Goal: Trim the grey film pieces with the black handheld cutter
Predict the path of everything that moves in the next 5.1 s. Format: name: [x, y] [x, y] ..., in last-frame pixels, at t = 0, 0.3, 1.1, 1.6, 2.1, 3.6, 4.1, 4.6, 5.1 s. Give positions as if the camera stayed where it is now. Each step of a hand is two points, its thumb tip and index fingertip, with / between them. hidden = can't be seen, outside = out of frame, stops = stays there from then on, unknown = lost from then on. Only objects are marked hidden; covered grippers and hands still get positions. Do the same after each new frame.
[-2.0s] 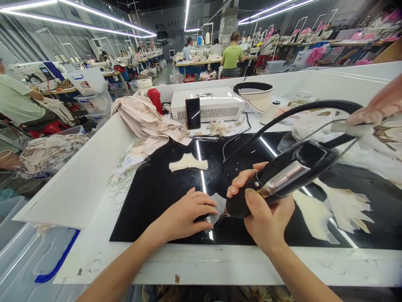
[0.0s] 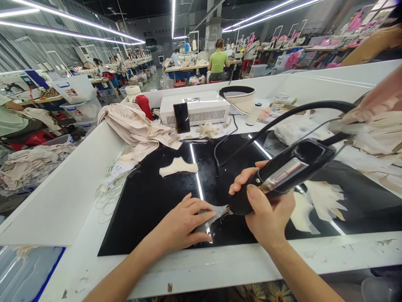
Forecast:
black handheld cutter: [284, 174] [279, 175] [281, 171] [290, 170] [282, 168] [292, 166] stops
grey translucent film piece: [212, 216] [211, 216] [212, 215] [213, 215] [209, 215] [177, 165] [179, 167] [179, 163] [182, 164]
left hand: [213, 244]/[218, 217] [213, 243]/[218, 217] [212, 242]/[218, 218] [211, 242]/[218, 218] [199, 208]/[202, 202] [173, 162]/[176, 154] [177, 165]/[175, 159] [193, 172]/[196, 168] [258, 221]/[270, 224]
right hand: [246, 182]/[258, 168] [242, 183]/[256, 169] [249, 178]/[262, 166] [254, 175]/[270, 163] [250, 176]/[263, 162] [184, 159]/[183, 165] [180, 166]/[180, 163] [238, 222]/[233, 227] [294, 216]/[285, 217]

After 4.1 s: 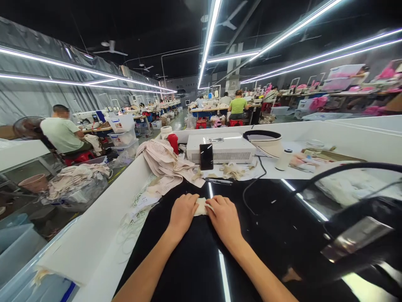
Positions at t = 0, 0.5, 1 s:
left hand: [199, 204]/[197, 197] [218, 217]/[221, 212] outside
right hand: [203, 206]/[203, 203] outside outside

